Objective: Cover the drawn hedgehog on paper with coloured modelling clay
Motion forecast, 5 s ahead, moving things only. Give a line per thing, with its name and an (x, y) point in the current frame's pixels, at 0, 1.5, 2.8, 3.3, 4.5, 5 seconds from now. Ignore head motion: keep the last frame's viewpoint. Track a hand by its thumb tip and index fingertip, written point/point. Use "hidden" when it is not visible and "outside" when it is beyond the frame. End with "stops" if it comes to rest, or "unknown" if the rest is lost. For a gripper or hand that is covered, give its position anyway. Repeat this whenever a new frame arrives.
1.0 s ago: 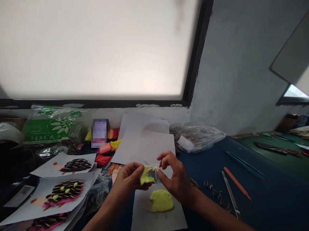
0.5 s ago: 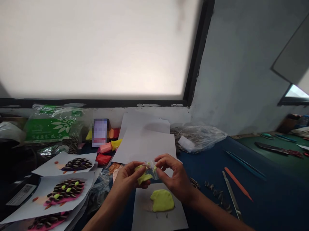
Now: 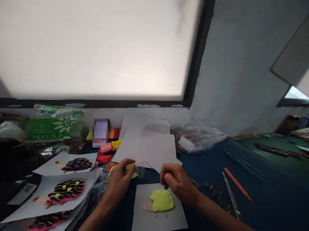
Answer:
left hand: (137, 163)/(136, 163) (170, 194)/(169, 201) (155, 179)/(154, 184) (154, 172)/(151, 175) (150, 170)/(147, 173) (150, 171)/(147, 173)
right hand: (163, 177)/(162, 184) (167, 194)/(166, 203) (179, 193)/(172, 194) (175, 196)/(172, 197) (179, 199)/(169, 200) (181, 208)/(167, 201)

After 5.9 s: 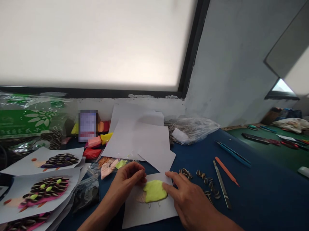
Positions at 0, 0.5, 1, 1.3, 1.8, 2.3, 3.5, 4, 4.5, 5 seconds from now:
left hand: (150, 169)/(145, 172) (148, 168)/(143, 171) (158, 172)/(158, 175) (162, 174)/(162, 180) (170, 181)/(167, 197) (170, 180)/(164, 194) (139, 166)/(140, 166) stops
right hand: (176, 198)/(161, 184) (178, 195)/(161, 181) (160, 186)/(157, 184) (162, 184)/(160, 196) (165, 186)/(162, 191) (168, 182)/(169, 191) (162, 187)/(166, 195) (167, 187)/(166, 194) (166, 188)/(163, 193) (173, 198)/(161, 195)

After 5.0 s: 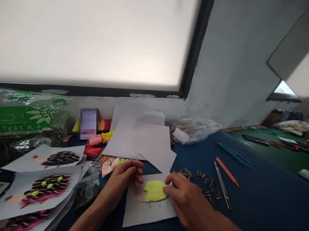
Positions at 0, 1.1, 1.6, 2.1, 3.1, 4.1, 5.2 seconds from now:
left hand: (142, 167)/(143, 165) (144, 169)/(145, 169) (144, 169)/(145, 169) (144, 170)/(146, 170) (144, 170)/(146, 170) (145, 164)/(144, 164) (153, 163)/(148, 174)
right hand: (174, 198)/(161, 195) (177, 203)/(163, 191) (176, 202)/(163, 191) (175, 207)/(162, 190) (175, 204)/(162, 180) (180, 201)/(162, 181) (148, 168)/(145, 171)

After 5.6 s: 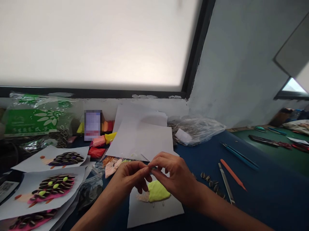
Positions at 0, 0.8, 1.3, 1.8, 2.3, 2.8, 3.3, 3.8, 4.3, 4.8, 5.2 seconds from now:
left hand: (155, 167)/(152, 179) (152, 167)/(150, 177) (154, 166)/(150, 176) (155, 168)/(153, 172) (145, 162)/(144, 171) (145, 163)/(145, 171) (149, 169)/(146, 175) stops
right hand: (152, 170)/(147, 174) (150, 169)/(149, 175) (151, 169)/(149, 174) (159, 164)/(153, 164) (161, 176)/(157, 182) (160, 171)/(166, 181) (163, 176)/(159, 181) (161, 178)/(157, 186) (161, 178)/(158, 183) (159, 180)/(157, 186) (165, 177)/(158, 181)

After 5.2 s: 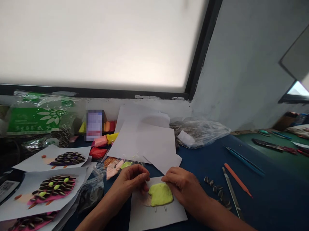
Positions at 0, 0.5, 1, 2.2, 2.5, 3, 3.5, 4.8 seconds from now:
left hand: (151, 171)/(148, 178) (153, 172)/(149, 178) (154, 172)/(149, 178) (155, 173)/(151, 185) (155, 172)/(152, 185) (154, 172)/(153, 175) (155, 173)/(151, 179) (156, 204)/(159, 173)
right hand: (167, 181)/(160, 184) (162, 182)/(160, 187) (173, 185)/(165, 193) (150, 178)/(151, 179) (152, 176)/(151, 180) (169, 178)/(163, 179) (152, 178)/(148, 179) (168, 179)/(165, 184)

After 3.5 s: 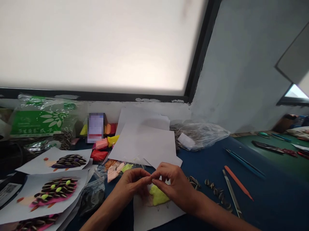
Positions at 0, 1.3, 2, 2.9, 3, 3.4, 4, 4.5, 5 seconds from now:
left hand: (156, 175)/(151, 182) (157, 207)/(159, 175) (156, 220)/(160, 174) (157, 220)/(161, 175) stops
right hand: (153, 180)/(149, 182) (168, 181)/(166, 186) (166, 180)/(164, 185) (164, 182)/(163, 187) (165, 182)/(164, 187) (166, 182)/(163, 185) (164, 180)/(164, 186) (165, 179)/(164, 184) (166, 182)/(165, 185)

